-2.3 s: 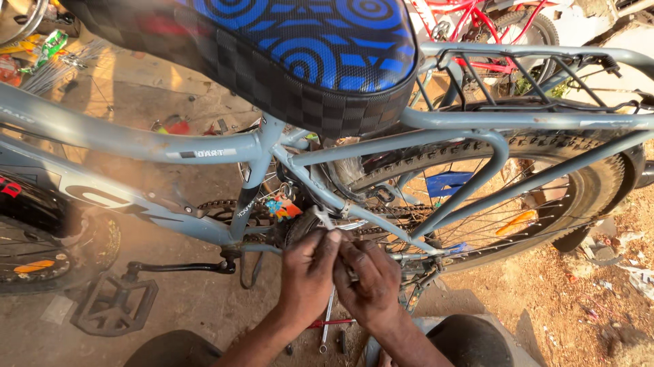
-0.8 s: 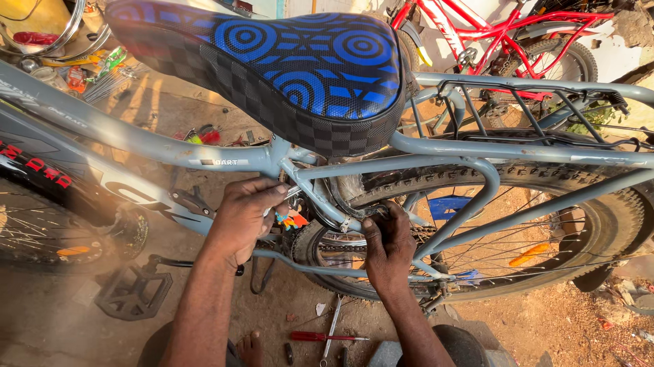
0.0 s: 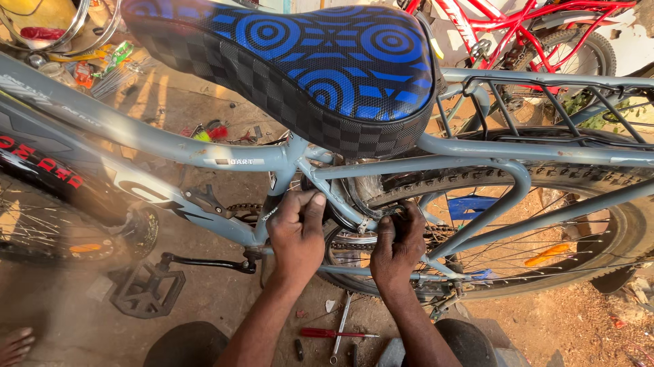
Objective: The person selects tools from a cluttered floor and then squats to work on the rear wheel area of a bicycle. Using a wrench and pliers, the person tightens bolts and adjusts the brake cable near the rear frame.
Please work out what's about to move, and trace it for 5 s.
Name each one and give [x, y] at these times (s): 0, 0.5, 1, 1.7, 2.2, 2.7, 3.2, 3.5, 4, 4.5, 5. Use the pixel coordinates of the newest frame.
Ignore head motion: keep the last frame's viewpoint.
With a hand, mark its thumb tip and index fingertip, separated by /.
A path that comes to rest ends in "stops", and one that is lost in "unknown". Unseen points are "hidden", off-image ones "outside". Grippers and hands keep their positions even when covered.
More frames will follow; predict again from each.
silver combination wrench: [310, 204] [316, 210] [318, 208] [323, 221] [306, 219] [287, 197] [280, 187] [282, 187] [282, 192] [290, 195] [263, 183]
left hand: [321, 199]/[321, 198] [318, 212]/[315, 211] [317, 212]/[317, 233] [324, 220]/[320, 233] [306, 228]/[314, 239] [284, 198]/[286, 214] [275, 169]/[284, 194] [274, 168]/[291, 194] [268, 175]/[289, 202] [272, 182]/[289, 202] [244, 172]/[254, 191]
right hand: [389, 218]/[404, 202] [386, 218]/[403, 201] [396, 217]/[396, 206] [386, 223]/[393, 213] [393, 222]/[398, 208] [392, 223]/[398, 207] [391, 222]/[398, 205] [391, 221]/[398, 204] [390, 220]/[397, 203] [388, 220]/[397, 204] [389, 221]/[399, 197]

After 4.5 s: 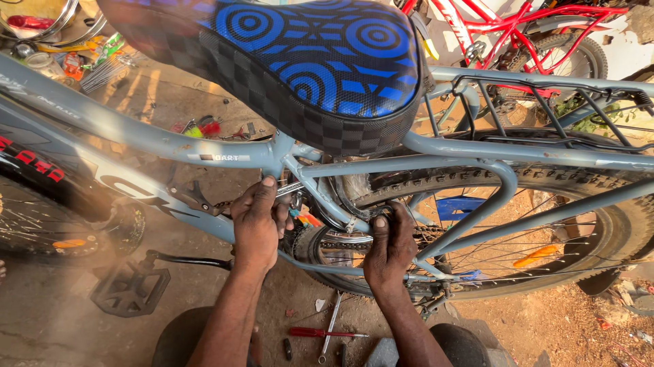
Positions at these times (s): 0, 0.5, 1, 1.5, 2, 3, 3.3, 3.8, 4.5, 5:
silver combination wrench: [283, 191] [257, 177] [379, 235] hidden hidden [289, 286] [286, 290] [300, 272] [345, 279] [394, 286]
small black brake pad: [286, 349] [286, 349] [286, 349] [286, 349] hidden hidden [274, 256] [294, 331] stops
small black brake pad: [342, 354] [342, 354] [342, 354] [342, 354] [342, 354] hidden hidden hidden hidden [357, 286]
left hand: [265, 177]/[282, 197] [237, 166]/[247, 185] [370, 250]/[366, 253] [345, 269]/[338, 260] [326, 246]/[319, 236] [277, 260]/[284, 242] [276, 266]/[289, 247] [288, 243]/[276, 233] [343, 270]/[335, 257] [353, 267]/[350, 271]
right hand: [380, 218]/[389, 202] [381, 219]/[392, 195] [411, 251]/[389, 238] [329, 296]/[331, 300] [295, 313]/[295, 310] [298, 254]/[287, 265] [299, 253]/[288, 263] [297, 280]/[295, 276] [347, 324]/[354, 321] [362, 300]/[366, 269]

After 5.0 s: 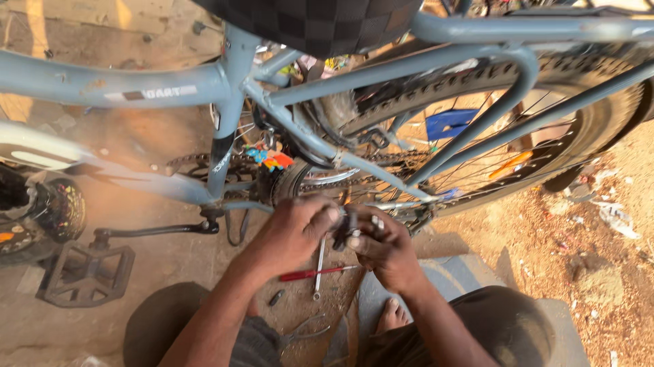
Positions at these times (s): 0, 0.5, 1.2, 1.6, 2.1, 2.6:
silver combination wrench: [377, 223] [397, 222] [374, 256] [371, 264] [366, 268] [370, 255]
small black brake pad: [344, 229] [361, 217] [358, 218] [356, 220] [358, 223] [362, 216]
left hand: [332, 212]/[330, 216] [358, 235]/[363, 204] [358, 236]/[358, 201] [356, 236]/[355, 201] [355, 239]/[357, 204] [360, 234]/[360, 198]
right hand: [347, 244]/[345, 212] [379, 214]/[373, 222] [372, 221]/[366, 224] [372, 219]/[360, 225] [371, 221]/[358, 224] [381, 212]/[365, 216]

